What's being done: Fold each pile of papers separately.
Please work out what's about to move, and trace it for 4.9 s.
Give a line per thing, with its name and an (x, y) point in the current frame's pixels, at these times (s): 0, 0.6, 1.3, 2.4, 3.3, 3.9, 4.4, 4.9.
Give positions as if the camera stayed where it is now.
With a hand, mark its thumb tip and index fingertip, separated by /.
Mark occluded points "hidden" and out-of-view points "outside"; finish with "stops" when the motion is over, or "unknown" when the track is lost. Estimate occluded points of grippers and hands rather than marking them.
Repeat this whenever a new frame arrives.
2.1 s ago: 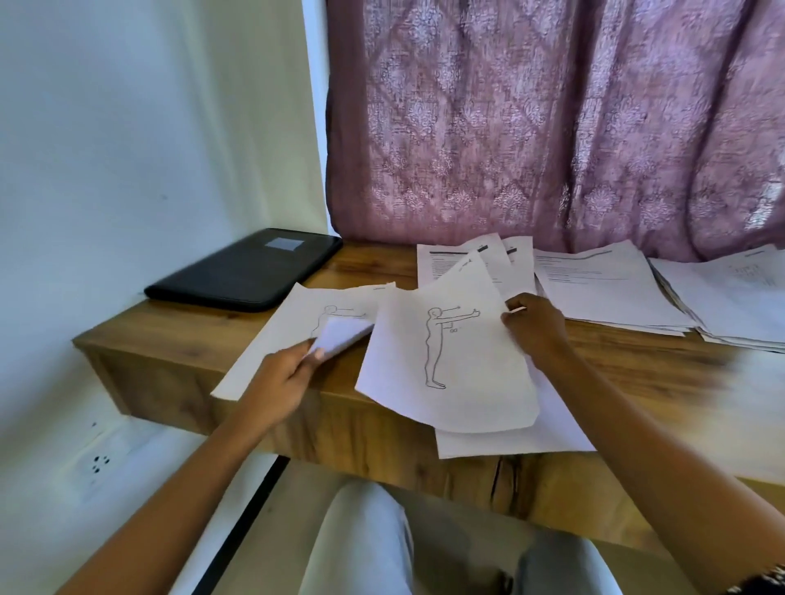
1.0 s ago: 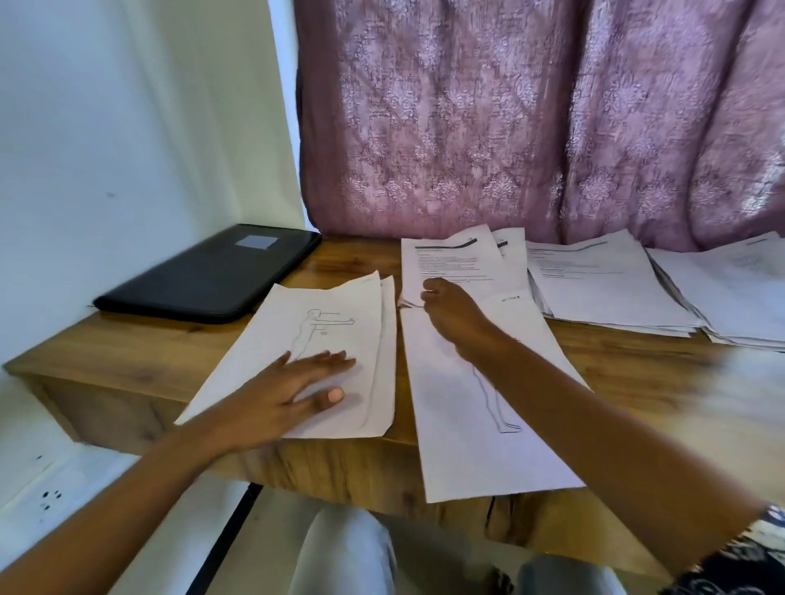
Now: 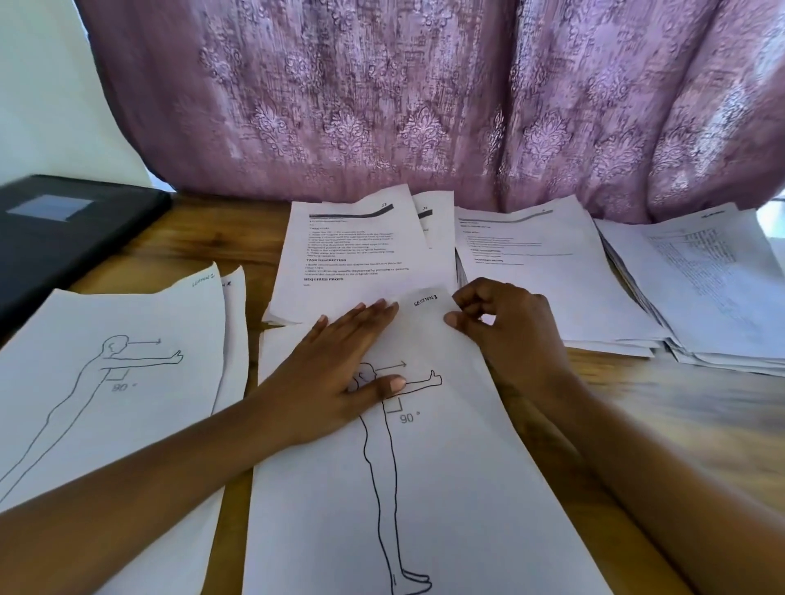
stack of figure drawing sheets: (104, 399) (104, 399) (78, 318) (158, 426) (310, 352) (384, 257) (371, 243) (345, 333)
figure drawing sheet: (405, 454) (456, 472) (301, 472) hidden hidden hidden hidden hidden
figure drawing sheet: hidden outside outside (390, 579) hidden hidden hidden hidden
left hand: (401, 383)/(397, 301) outside/(232, 460) outside (114, 371)/(104, 316) (147, 363)/(123, 304) (235, 372)/(230, 341) (254, 367)/(246, 360) (245, 417)/(228, 402)
right hand: (447, 314)/(452, 307) (465, 285)/(468, 278) (370, 316)/(359, 295) (446, 367)/(459, 338) (368, 362)/(386, 319) (472, 303)/(484, 263) (430, 341)/(439, 300) (424, 345)/(430, 338)

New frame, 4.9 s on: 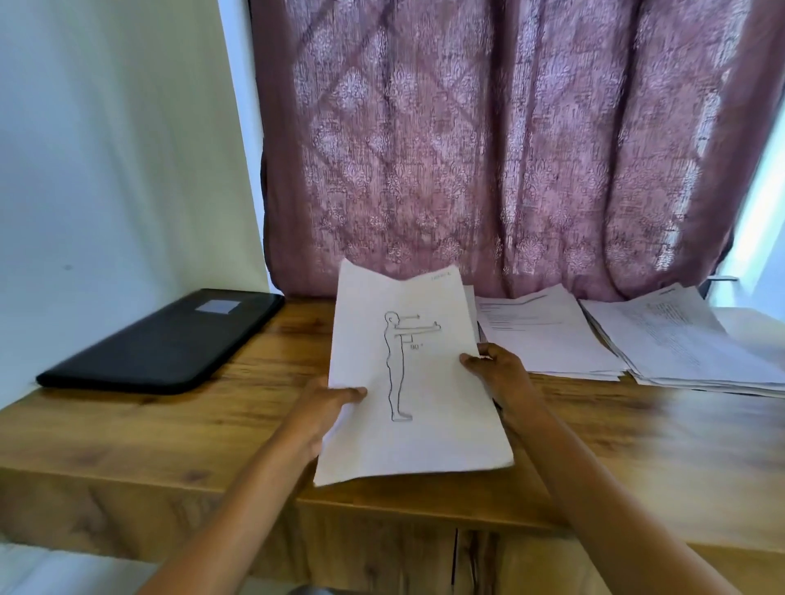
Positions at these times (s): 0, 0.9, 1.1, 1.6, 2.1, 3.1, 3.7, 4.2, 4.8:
stack of figure drawing sheets: (407, 374) (442, 467) (436, 453) (436, 437) (438, 432) (436, 426) (436, 443) (436, 429) (422, 339)
left hand: (370, 392)/(364, 381) (439, 409)/(444, 372) (438, 406)/(440, 364) (430, 383)/(441, 364) (433, 385)/(432, 349) (418, 353)/(429, 346) (426, 390)/(438, 365) (420, 359)/(423, 334) (374, 304)/(378, 299)
right hand: (459, 360)/(462, 357) (459, 386)/(462, 347) (457, 387)/(458, 349) (452, 367)/(446, 361) (458, 374)/(458, 337) (448, 381)/(446, 342) (458, 386)/(459, 336) (449, 392)/(452, 371) (477, 279)/(474, 281)

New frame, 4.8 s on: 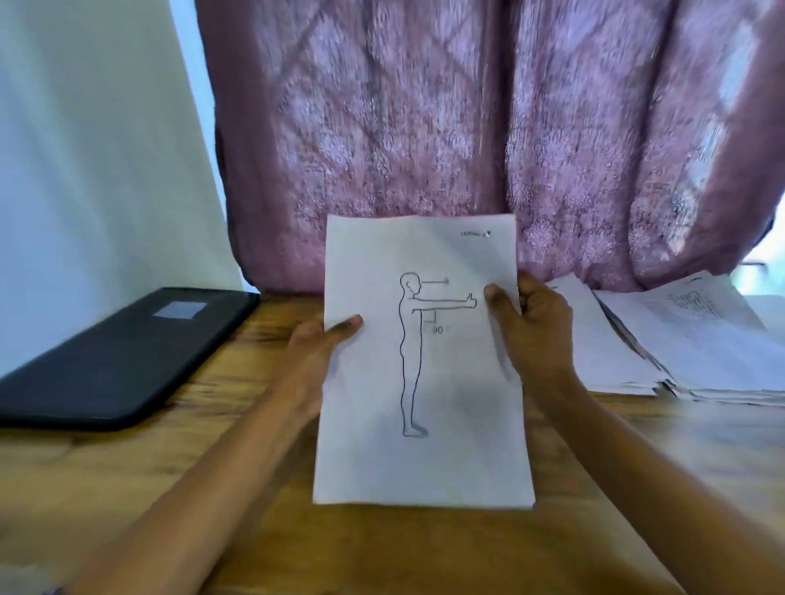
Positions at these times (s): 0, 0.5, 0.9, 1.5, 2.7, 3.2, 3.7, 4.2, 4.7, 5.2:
stack of figure drawing sheets: (423, 362) (357, 338) (281, 330) (279, 341) (272, 342) stops
stack of printed text pages: (413, 331) (413, 331) (413, 331) (413, 331) (419, 334) (422, 335) (423, 337) (415, 336) (435, 250) (454, 301)
left hand: (360, 314)/(365, 308) (303, 350)/(301, 315) (236, 314)/(228, 304) (238, 310)/(232, 300) (403, 334)/(392, 314) (407, 337)/(395, 318) (410, 339)/(401, 319) (412, 337)/(398, 316) (397, 237)/(393, 225) (410, 330)/(385, 301)
right hand: (492, 280)/(488, 283) (430, 306)/(429, 290) (349, 302)/(349, 304) (357, 294)/(364, 292) (484, 315)/(481, 311) (468, 282)/(477, 297) (437, 312)/(457, 304) (445, 311)/(434, 296) (476, 250)/(471, 222) (470, 313)/(476, 290)

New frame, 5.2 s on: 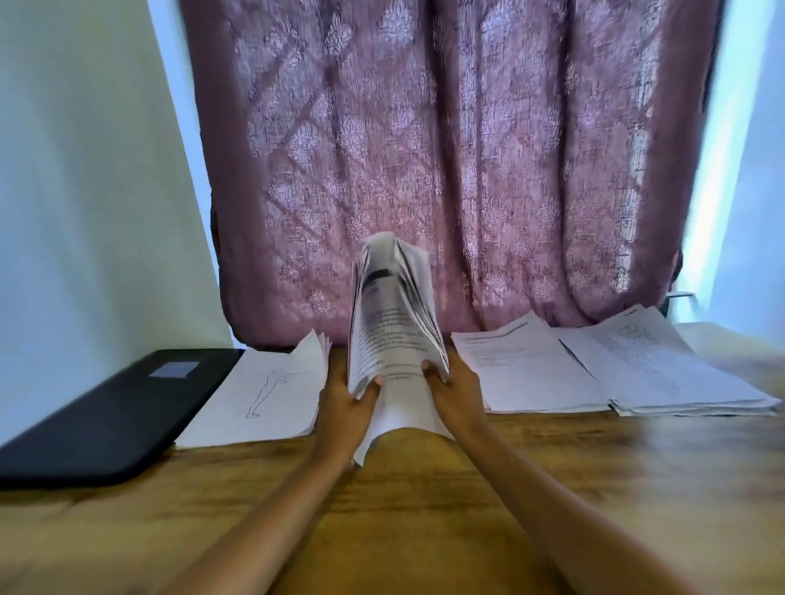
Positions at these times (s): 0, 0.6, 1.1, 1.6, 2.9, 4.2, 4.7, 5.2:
stack of printed text pages: (396, 343) (393, 479) (411, 521) (416, 515) (420, 517) (414, 506) (419, 518) (420, 515)
left hand: (379, 372)/(358, 349) (359, 494)/(353, 466) (399, 422)/(399, 394) (395, 411)/(395, 389) (395, 425)/(401, 408) (383, 397)/(394, 404) (389, 424)/(390, 410) (395, 418)/(400, 409)
right hand: (428, 354)/(433, 335) (433, 400)/(438, 402) (421, 412)/(431, 385) (413, 414)/(413, 374) (423, 422)/(425, 394) (426, 395)/(424, 390) (421, 422)/(424, 386) (418, 410)/(423, 401)

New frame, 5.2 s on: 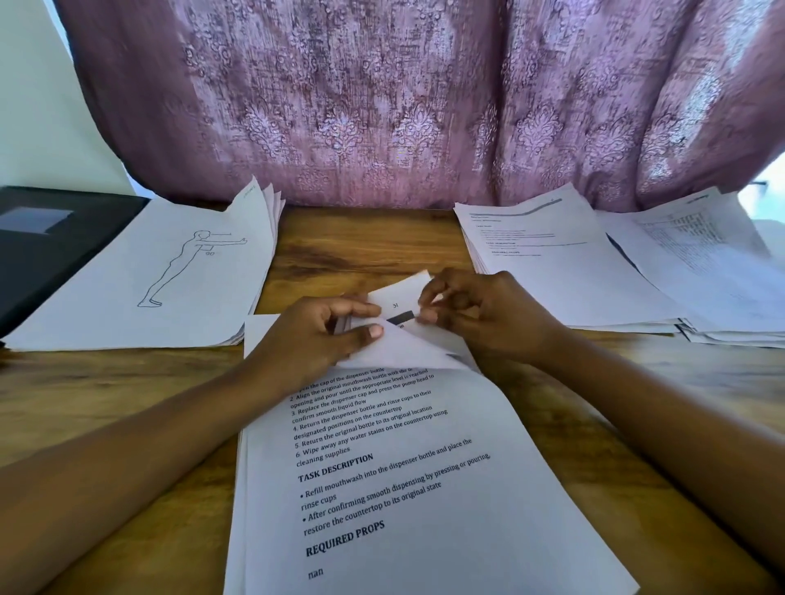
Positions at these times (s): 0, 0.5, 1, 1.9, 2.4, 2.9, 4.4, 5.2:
stack of printed text pages: (405, 454) (406, 450) (409, 418) (411, 433) outside outside (507, 584) (515, 478)
single printed text page: hidden hidden hidden (500, 121) (285, 133) (147, 406) (97, 401) (97, 401)
left hand: (380, 327)/(387, 312) (375, 304)/(383, 295) (385, 323)/(356, 251) (428, 256)/(378, 233) outside outside (455, 356)/(437, 293) (433, 295)/(423, 265)
right hand: (418, 319)/(424, 303) (423, 325)/(434, 271) (455, 270)/(459, 273) outside outside (188, 362)/(223, 350) (458, 310)/(456, 282) (462, 323)/(458, 278)

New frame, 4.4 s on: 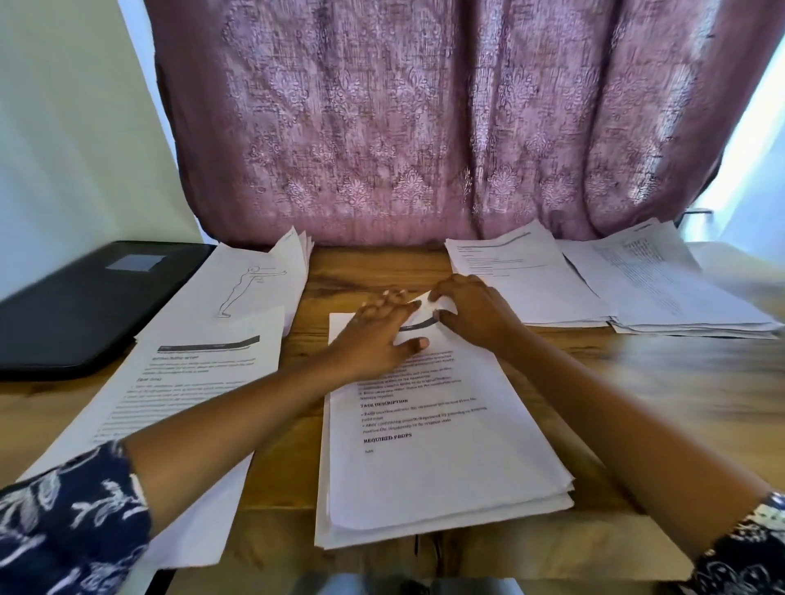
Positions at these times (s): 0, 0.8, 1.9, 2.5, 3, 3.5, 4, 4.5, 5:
stack of printed text pages: (429, 417) (432, 365) (428, 366) (429, 355) (429, 375) (431, 373) (430, 378) (432, 376) (439, 381)
left hand: (429, 338)/(419, 299) (413, 297)/(410, 281) (421, 328)/(427, 310) (402, 295)/(415, 283) (425, 336)/(422, 311) (429, 332)/(427, 310) (421, 333)/(424, 309) (423, 325)/(426, 306) (431, 312)/(416, 278)
right hand: (433, 310)/(433, 292) (436, 318)/(435, 289) (450, 319)/(447, 305) (442, 326)/(438, 314) (451, 336)/(449, 295) (450, 320)/(447, 292) (442, 332)/(447, 285) (450, 328)/(458, 295) (459, 290)/(463, 273)

